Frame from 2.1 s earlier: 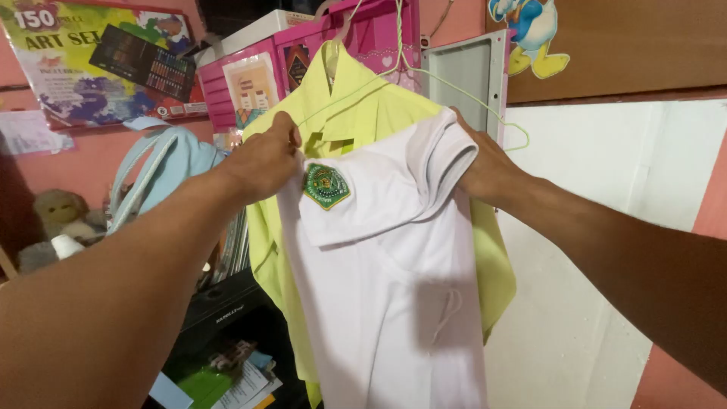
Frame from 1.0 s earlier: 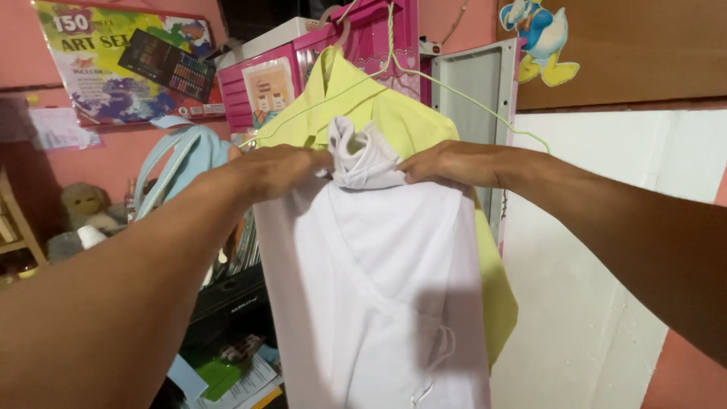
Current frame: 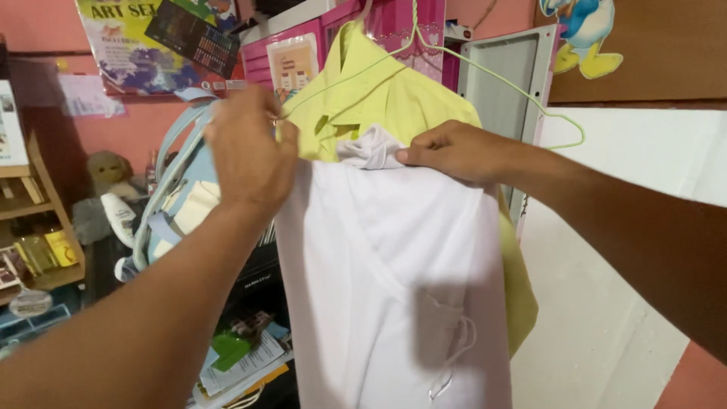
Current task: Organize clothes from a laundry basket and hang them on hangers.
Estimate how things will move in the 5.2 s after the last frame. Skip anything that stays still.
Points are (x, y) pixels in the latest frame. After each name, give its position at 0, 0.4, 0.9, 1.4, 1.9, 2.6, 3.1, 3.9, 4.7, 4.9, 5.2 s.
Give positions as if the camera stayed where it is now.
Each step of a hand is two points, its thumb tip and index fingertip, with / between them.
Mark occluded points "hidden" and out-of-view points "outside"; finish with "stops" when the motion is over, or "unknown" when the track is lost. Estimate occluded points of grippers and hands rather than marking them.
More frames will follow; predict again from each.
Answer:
white wrap top with green badge: (392, 278) (385, 268) (395, 289) (377, 318) (357, 330) (332, 236) stops
light green wire hanger: (415, 97) (396, 89) (413, 95) (421, 108) (460, 122) hidden hidden hidden hidden hidden hidden
left hand: (292, 121)/(277, 112) (267, 129)/(318, 139) (292, 177)/(321, 203) (313, 219)/(307, 242) (315, 282)/(319, 284) outside outside outside outside outside outside
right hand: (399, 159)/(418, 177) (400, 147)/(421, 178) (379, 185)/(415, 174) (396, 212)/(466, 198) (413, 196)/(439, 168) outside outside outside outside outside outside

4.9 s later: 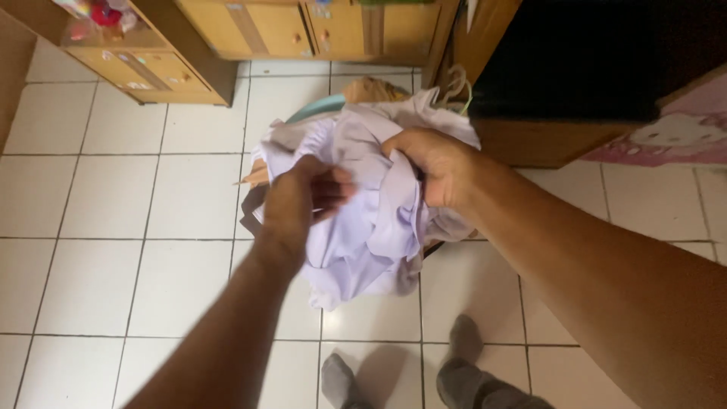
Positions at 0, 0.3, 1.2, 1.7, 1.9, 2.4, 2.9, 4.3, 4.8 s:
pale lavender collared shirt: (358, 210) (400, 186) hidden hidden hidden hidden hidden hidden hidden
left hand: (322, 167)/(343, 177) (314, 169)/(312, 181) unknown
right hand: (380, 150)/(365, 153) (423, 87)/(396, 98) unknown

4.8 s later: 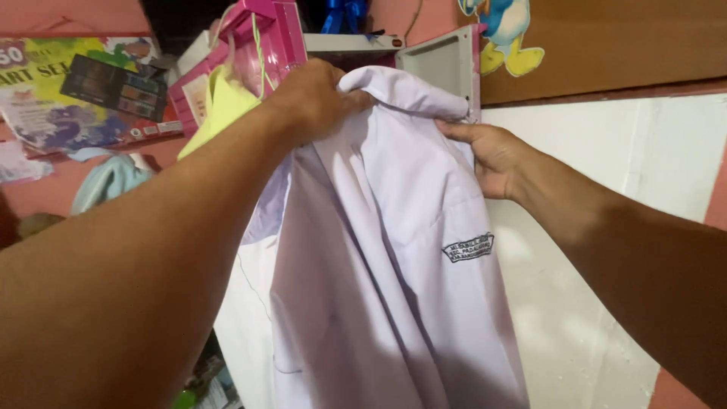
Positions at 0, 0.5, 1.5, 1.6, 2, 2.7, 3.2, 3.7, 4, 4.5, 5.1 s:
white wrap top with green badge: (248, 318) (248, 318) (248, 318) (248, 318) (248, 318) (248, 318) (248, 318) (248, 318) (248, 318) (147, 379) (125, 401)
light green wire hanger: (266, 97) (266, 97) (266, 97) (260, 138) (258, 133) (258, 133) (258, 133) (258, 133) (258, 133) (265, 139) (235, 145)
pale lavender collared shirt: (392, 250) (374, 261) (418, 268) (429, 267) (479, 259) (557, 272) (377, 312) (175, 362) (60, 386) outside (94, 355)
left hand: (370, 102)/(357, 97) (340, 97)/(313, 100) (380, 115)/(388, 124) (353, 106)/(363, 100) (422, 107)/(423, 88) (444, 61)/(450, 74) (307, 123)/(365, 175) (42, 220)/(101, 226) outside/(11, 253) outside (82, 162)/(97, 165)
right hand: (438, 127)/(422, 132) (398, 143)/(404, 158) (416, 114)/(427, 122) (429, 113)/(431, 118) (482, 83)/(458, 90) (600, 142)/(616, 160) (389, 139)/(386, 163) (181, 209)/(197, 226) (104, 219)/(143, 229) (141, 223)/(155, 227) (114, 238)/(124, 235)

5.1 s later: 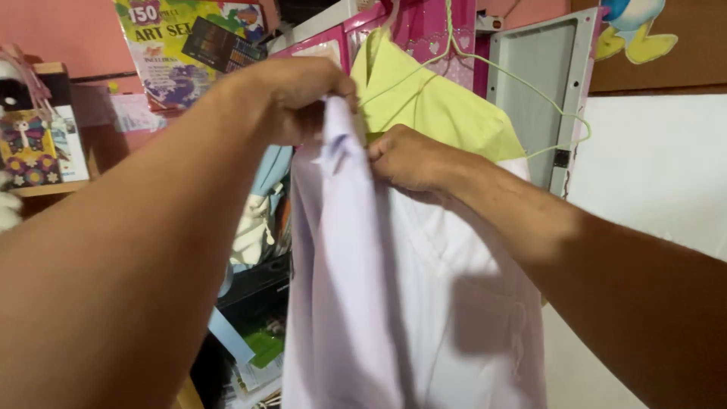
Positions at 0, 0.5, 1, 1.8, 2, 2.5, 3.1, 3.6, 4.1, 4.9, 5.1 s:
white wrap top with green badge: (460, 290) (448, 247) (448, 247) (448, 247) (448, 247) (448, 247) (448, 247) (448, 247) (448, 247) (474, 253) (459, 252)
light green wire hanger: (452, 102) (458, 105) (453, 106) (429, 118) (428, 122) (422, 119) (421, 120) (424, 116) (480, 102) (468, 101) (471, 98)
pale lavender collared shirt: (341, 267) (369, 263) (375, 242) (349, 271) (343, 273) (338, 248) (336, 263) (343, 242) (382, 245) (368, 249) (346, 245)
left hand: (357, 102)/(358, 107) (384, 101)/(379, 111) (414, 45)/(402, 69) (457, 57)/(439, 93) (457, 54)/(448, 77) (450, 56)/(435, 72) (455, 55)/(444, 69) (456, 56)/(442, 73) (471, 119)/(436, 89) (468, 188)/(470, 176) (464, 176)/(466, 168)
right hand: (354, 173)/(349, 174) (468, 91)/(472, 66) (481, 59)/(478, 60) (470, 51)/(446, 93) (468, 55)/(448, 108) (468, 80)/(452, 109) (412, 121)/(395, 94) (405, 172)/(419, 172) (457, 172)/(453, 171) (477, 183)/(483, 185) (486, 182)/(488, 185)

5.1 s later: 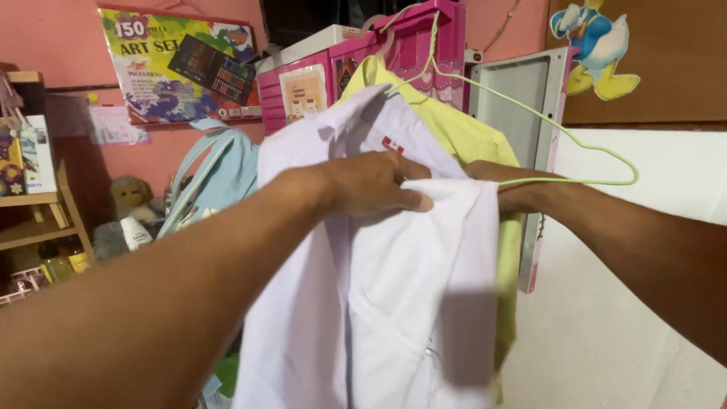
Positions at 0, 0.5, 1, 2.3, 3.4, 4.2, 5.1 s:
white wrap top with green badge: (418, 290) (435, 299) (435, 307) (441, 313) (417, 278) stops
light green wire hanger: (437, 123) (429, 114) (425, 123) (416, 90) (449, 67) stops
pale lavender collared shirt: (312, 273) (322, 267) (490, 271) (475, 282) (440, 254) (462, 246) (409, 257)
left hand: (431, 203)/(434, 194) (432, 202)/(434, 178) (429, 215)/(428, 196) (428, 189)/(421, 181) (367, 81)/(359, 99) (397, 36)/(390, 53) (297, 145)/(300, 181)
right hand: (459, 208)/(462, 211) (503, 213)/(501, 205) (564, 151)/(581, 143) (544, 220)/(528, 216) (496, 43)/(494, 83) (504, 53)/(494, 56) (394, 126)/(420, 139)

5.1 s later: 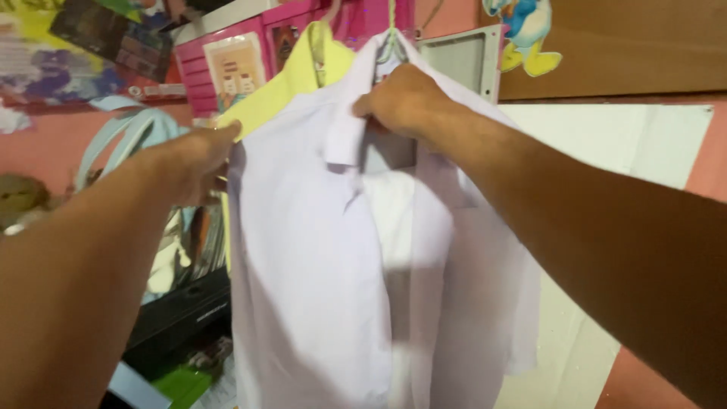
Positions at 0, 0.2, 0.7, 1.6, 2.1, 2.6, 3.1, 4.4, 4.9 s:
pale lavender collared shirt: (369, 239) (362, 238) (344, 237) (366, 242) (418, 227) (435, 223) (451, 227) (436, 234) (431, 244)
left hand: (240, 126)/(246, 166) (233, 149)/(254, 169) (224, 111)/(251, 142) (274, 83)/(280, 84) (484, 138)/(451, 144) (456, 122)/(449, 137) (473, 76)/(439, 87) (416, 292)/(399, 290) (414, 280)/(406, 278)
right hand: (349, 105)/(376, 119) (376, 47)/(377, 74) (370, 40)/(369, 67) (493, 87)/(496, 90) (532, 176)/(532, 174) (555, 114)/(554, 113) (482, 59)/(492, 81) (470, 275)/(448, 275) (475, 154)/(442, 155)

